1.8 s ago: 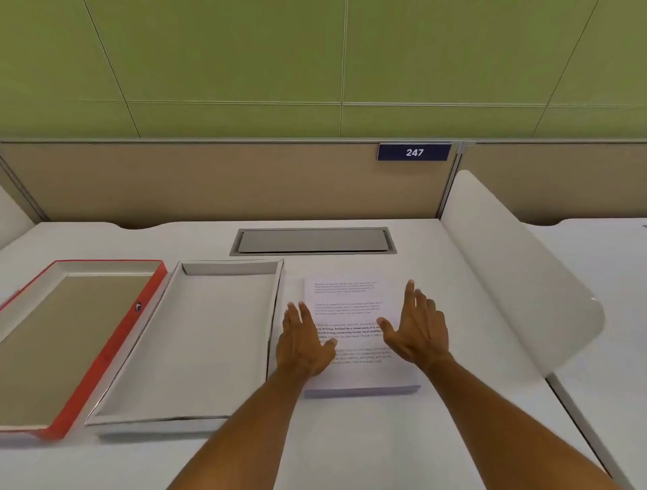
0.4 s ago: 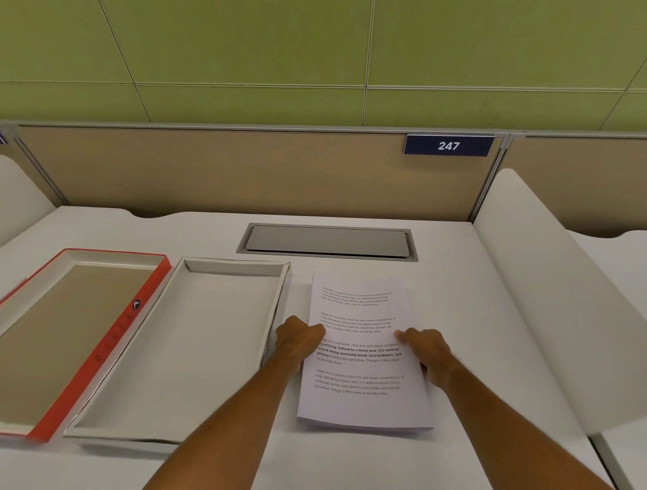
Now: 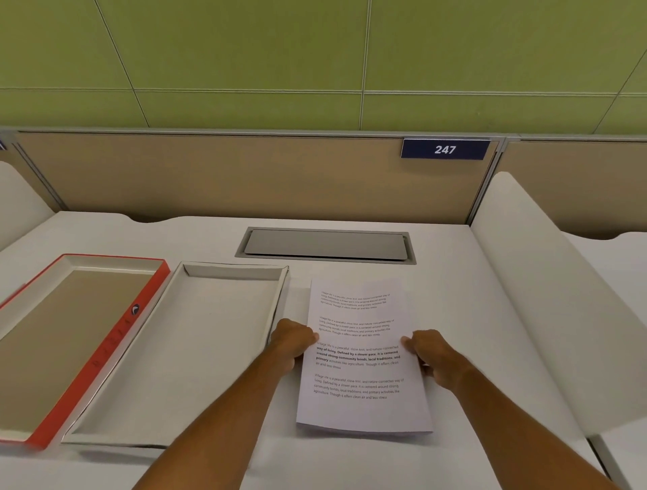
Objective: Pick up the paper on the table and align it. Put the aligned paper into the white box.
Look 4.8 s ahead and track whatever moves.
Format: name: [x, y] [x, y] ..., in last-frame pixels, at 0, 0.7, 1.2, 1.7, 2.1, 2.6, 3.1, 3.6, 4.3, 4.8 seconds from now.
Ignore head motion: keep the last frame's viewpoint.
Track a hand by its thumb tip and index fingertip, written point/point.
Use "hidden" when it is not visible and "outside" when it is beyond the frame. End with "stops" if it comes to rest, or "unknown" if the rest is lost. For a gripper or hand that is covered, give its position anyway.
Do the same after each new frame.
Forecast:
stack of printed paper: [362, 353] [368, 296] [374, 307] [374, 308] [370, 302] [371, 302] [367, 301] [276, 297] [203, 342] [201, 348]
left hand: [316, 337]/[314, 338] [313, 309]/[308, 297] [329, 241]/[323, 242] [305, 213]/[323, 234] [318, 280]/[316, 263] [312, 294]/[306, 278] [303, 302]/[299, 294] [214, 285]/[216, 281] [160, 325]/[152, 320] [171, 319]/[166, 317]
right hand: [403, 341]/[401, 346] [422, 314]/[416, 300] [437, 239]/[421, 249] [444, 222]/[438, 252] [424, 281]/[418, 268] [422, 308]/[424, 298] [420, 308]/[418, 301] [331, 284]/[325, 286] [247, 329]/[253, 330] [246, 333]/[252, 330]

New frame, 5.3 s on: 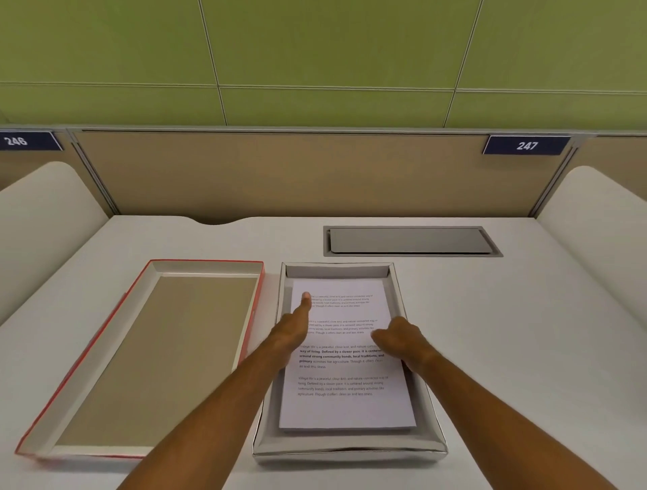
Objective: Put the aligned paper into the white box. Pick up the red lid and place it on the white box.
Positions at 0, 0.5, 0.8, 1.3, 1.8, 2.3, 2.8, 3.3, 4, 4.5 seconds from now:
red box lid: [167, 350] [167, 350] [167, 350] [167, 350] [167, 350] [167, 350] [167, 350] [180, 296] [246, 287] [322, 316]
left hand: [306, 292]/[314, 312] [281, 290]/[290, 337] [281, 288]/[288, 332] [312, 312]/[300, 320] [307, 362]/[269, 306] [258, 384]/[217, 330] [238, 378]/[231, 379] [180, 290]/[169, 297] [109, 269]/[134, 265] [225, 313]/[232, 320]
right hand: [375, 333]/[380, 343] [393, 308]/[388, 337] [395, 309]/[384, 340] [354, 324]/[378, 306] [317, 366]/[345, 302] [262, 390]/[301, 308] [239, 369]/[288, 310] [251, 322]/[288, 293] [308, 316]/[292, 322] [388, 320]/[378, 328]

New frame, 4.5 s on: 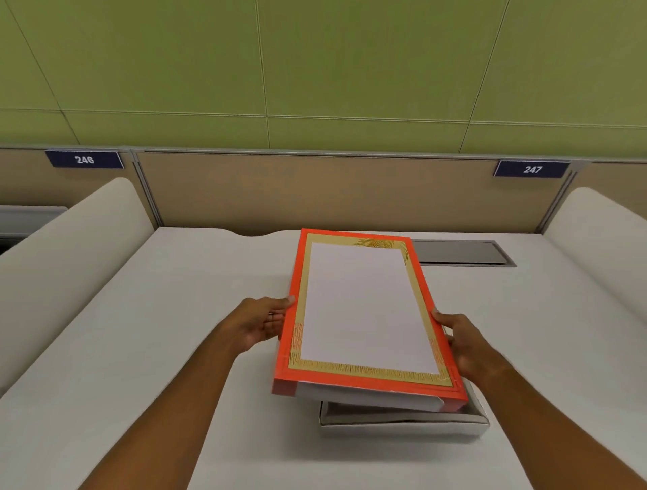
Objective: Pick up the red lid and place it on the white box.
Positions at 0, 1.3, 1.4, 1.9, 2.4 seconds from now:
red box lid: [364, 313] [385, 339] [384, 341] [383, 344] [382, 347]
left hand: [295, 302]/[295, 310] [330, 339]/[324, 346] [330, 341]/[323, 348] [325, 329]/[318, 332] [323, 334]/[317, 336]
right hand: [431, 311]/[419, 320] [454, 338]/[453, 348] [453, 340]/[453, 349] [448, 320]/[449, 327] [445, 326]/[448, 331]

